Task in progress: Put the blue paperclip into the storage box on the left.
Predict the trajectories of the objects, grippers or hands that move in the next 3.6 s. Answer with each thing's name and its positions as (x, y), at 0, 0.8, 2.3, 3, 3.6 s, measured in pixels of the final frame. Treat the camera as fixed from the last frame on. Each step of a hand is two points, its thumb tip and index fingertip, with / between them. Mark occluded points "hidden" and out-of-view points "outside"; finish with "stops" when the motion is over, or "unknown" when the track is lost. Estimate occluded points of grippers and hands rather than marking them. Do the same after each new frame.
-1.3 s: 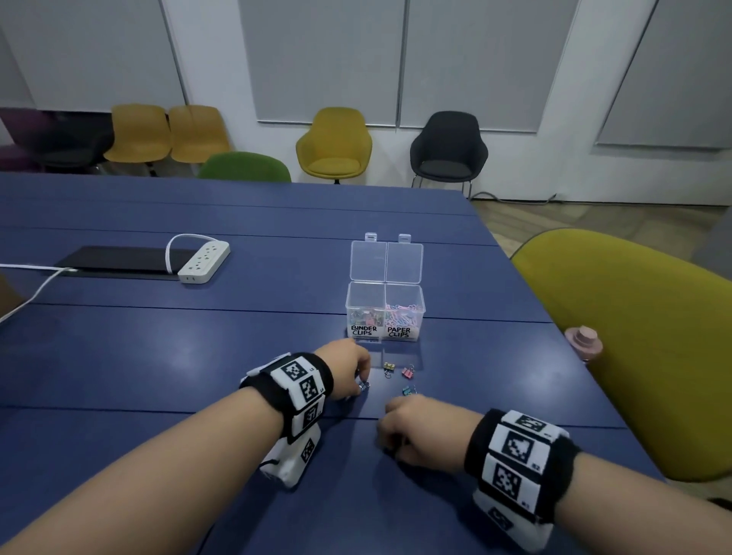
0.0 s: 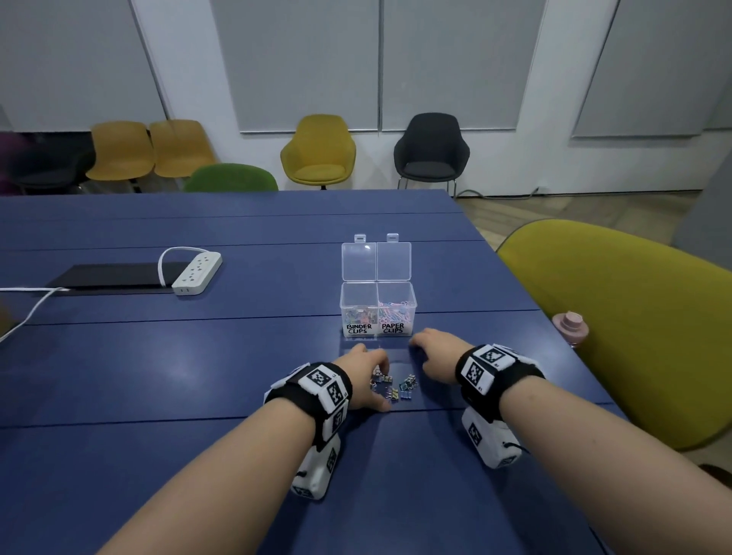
small colored binder clips: (382, 379) (376, 392) (355, 335) hidden hidden
small colored binder clips: (404, 389) (400, 398) (406, 346) hidden hidden
left hand: (391, 410)/(385, 372) (374, 398)/(374, 387) (355, 340)/(353, 334) (337, 285)/(351, 286) (330, 289)/(342, 293)
right hand: (427, 360)/(415, 350) (412, 399)/(383, 383) (406, 378)/(400, 380) (384, 286)/(381, 278) (381, 257)/(371, 258)

